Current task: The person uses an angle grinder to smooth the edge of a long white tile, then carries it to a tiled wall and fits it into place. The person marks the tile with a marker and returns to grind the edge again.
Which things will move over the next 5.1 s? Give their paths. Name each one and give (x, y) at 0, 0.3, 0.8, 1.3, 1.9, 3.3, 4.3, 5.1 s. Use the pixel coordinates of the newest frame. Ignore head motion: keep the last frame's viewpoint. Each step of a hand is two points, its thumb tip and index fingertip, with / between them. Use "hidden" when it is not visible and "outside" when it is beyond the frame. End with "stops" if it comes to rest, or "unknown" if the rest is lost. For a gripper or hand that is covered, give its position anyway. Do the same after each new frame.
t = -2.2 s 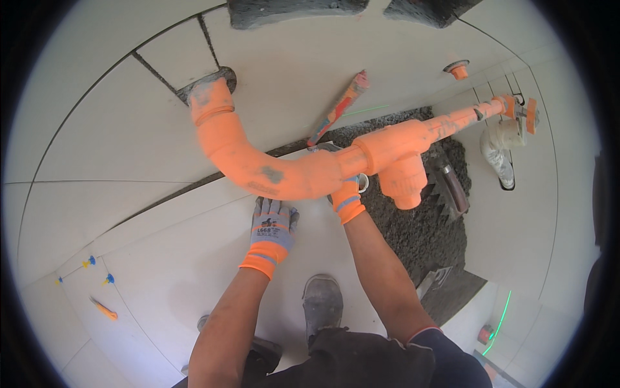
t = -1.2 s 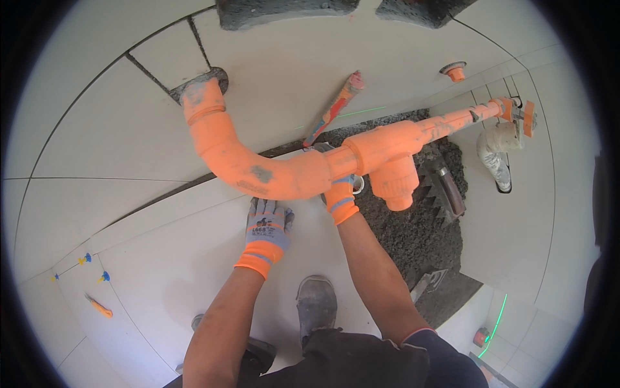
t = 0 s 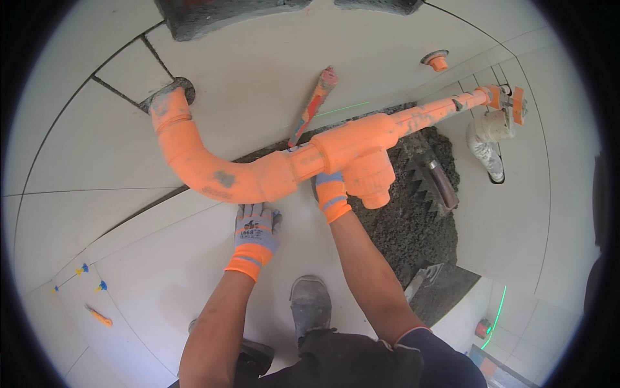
long white tile strip: (176, 209) (176, 209) (176, 209) (176, 209) (176, 209) (176, 209) (190, 206) (226, 211)
white marker with blue cap: hidden hidden hidden hidden hidden (315, 210) (329, 138) (356, 172)
left hand: (275, 220)/(267, 214) (274, 221)/(265, 216) (275, 221)/(266, 218) (275, 221)/(268, 214) (274, 224)/(268, 213) (274, 246)/(271, 225) (176, 223)/(171, 193) (174, 247)/(168, 217)
right hand: (311, 158)/(310, 150) (311, 157)/(311, 148) (312, 159)/(312, 149) (309, 162)/(311, 152) (327, 164)/(322, 162) (297, 219)/(295, 217) (328, 151)/(328, 144) (336, 180)/(338, 172)

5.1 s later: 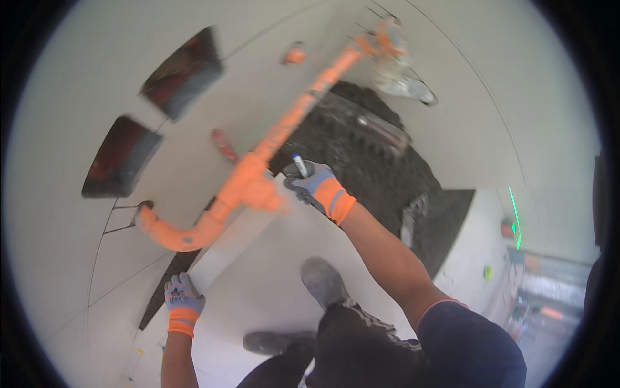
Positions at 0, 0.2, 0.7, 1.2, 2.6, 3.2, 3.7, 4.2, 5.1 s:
long white tile strip: (221, 252) (232, 291) (247, 342) (386, 344) (534, 271) (539, 281) (536, 296) (525, 319) (494, 361)
white marker with blue cap: (300, 166) (335, 202) outside hidden hidden hidden hidden hidden hidden
left hand: (201, 298)/(184, 279) (210, 335)/(194, 316) (209, 380)/(200, 363) (375, 303)/(369, 282) (526, 264)/(528, 242) (541, 273)/(542, 256) (532, 289)/(533, 277) (522, 310)/(522, 302) (487, 364)/(491, 354)
right hand: (286, 183)/(286, 174) (324, 207)/(328, 202) outside outside (499, 356)/(495, 356) (507, 346)/(504, 347) (500, 333)/(497, 331) (491, 357)/(487, 356) outside

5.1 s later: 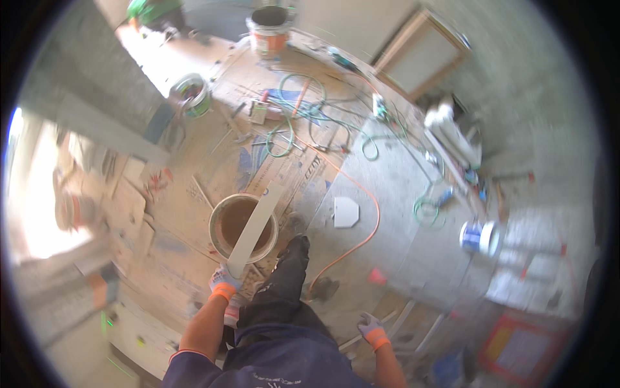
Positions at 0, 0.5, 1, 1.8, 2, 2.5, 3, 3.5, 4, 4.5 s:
long white tile strip: (242, 252) (249, 230) (259, 242) (259, 236) (259, 231) (253, 234) (253, 233) (252, 230) stops
angle grinder with red handle: (260, 112) (260, 112) (260, 112) (262, 116) (255, 126) (191, 149) (176, 179) (183, 181) (186, 180) (189, 176)
left hand: (239, 281)/(224, 267) (261, 254)/(242, 251) (272, 265)/(252, 267) (264, 232)/(241, 241) (262, 227)/(247, 234) (255, 219)/(241, 230) (234, 220)/(245, 220) (235, 217)/(244, 218) stops
right hand: (355, 325)/(359, 314) (422, 251)/(420, 250) (346, 135)/(348, 132) (290, 108)/(283, 107) (273, 113)/(273, 119) (219, 97)/(223, 105) (181, 143)/(189, 145) (184, 148)/(192, 150) stops

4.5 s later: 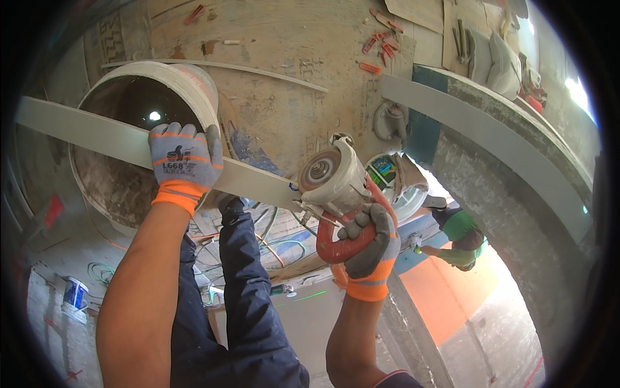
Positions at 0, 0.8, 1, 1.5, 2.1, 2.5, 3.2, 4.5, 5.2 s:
long white tile strip: (165, 153) (166, 153) (166, 152) (166, 152) (168, 152) (170, 152) (172, 149) (173, 146) (174, 144)
angle grinder with red handle: (345, 195) (344, 198) (344, 198) (344, 199) (347, 198) (353, 188) (341, 170) (336, 167) (334, 168)
left hand: (213, 135)/(197, 145) (214, 133)/(198, 145) (214, 132)/(197, 144) (214, 135)/(198, 144) (216, 135)/(200, 145) (216, 133)/(199, 144) (220, 131)/(204, 141) (225, 130)/(209, 143) (228, 132)/(211, 141)
right hand: (377, 209)/(367, 193) (377, 211)/(366, 194) (375, 210)/(367, 207) (377, 210)/(367, 209) (382, 209)/(370, 195) (389, 204)/(376, 190) (362, 202)/(364, 179) (374, 185)/(361, 185) (374, 176)/(363, 187)

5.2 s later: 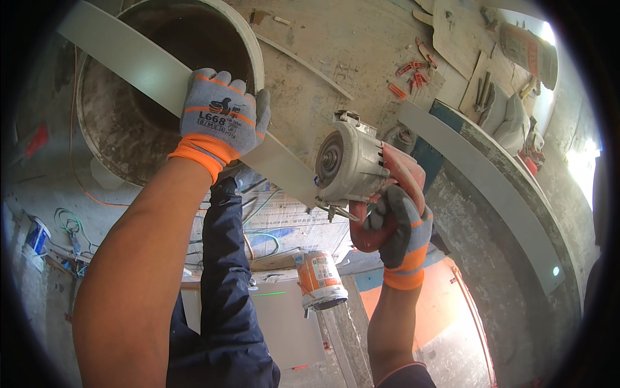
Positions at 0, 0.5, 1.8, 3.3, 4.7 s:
angle grinder with red handle: (363, 173) (363, 173) (362, 184) (359, 187) (356, 187)
left hand: (260, 105)/(237, 109) (264, 105)/(238, 108) (251, 101)/(227, 106) (249, 100)/(227, 105) (246, 98)/(224, 104)
right hand: (395, 191)/(382, 198) (388, 201)/(385, 171) (396, 210)/(380, 206) (391, 213)/(378, 197) (390, 214)/(377, 208)

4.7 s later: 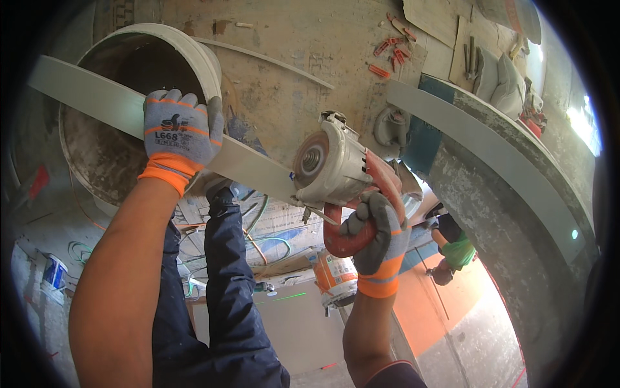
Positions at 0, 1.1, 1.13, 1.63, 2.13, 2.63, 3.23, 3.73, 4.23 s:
right hand: (384, 200)/(369, 196) (376, 209)/(368, 189) (374, 211)/(369, 187) (351, 217)/(369, 177) (372, 209)/(371, 183) (379, 204)/(376, 171) (370, 200)/(372, 167) (356, 218)/(368, 180) (355, 212)/(369, 177)

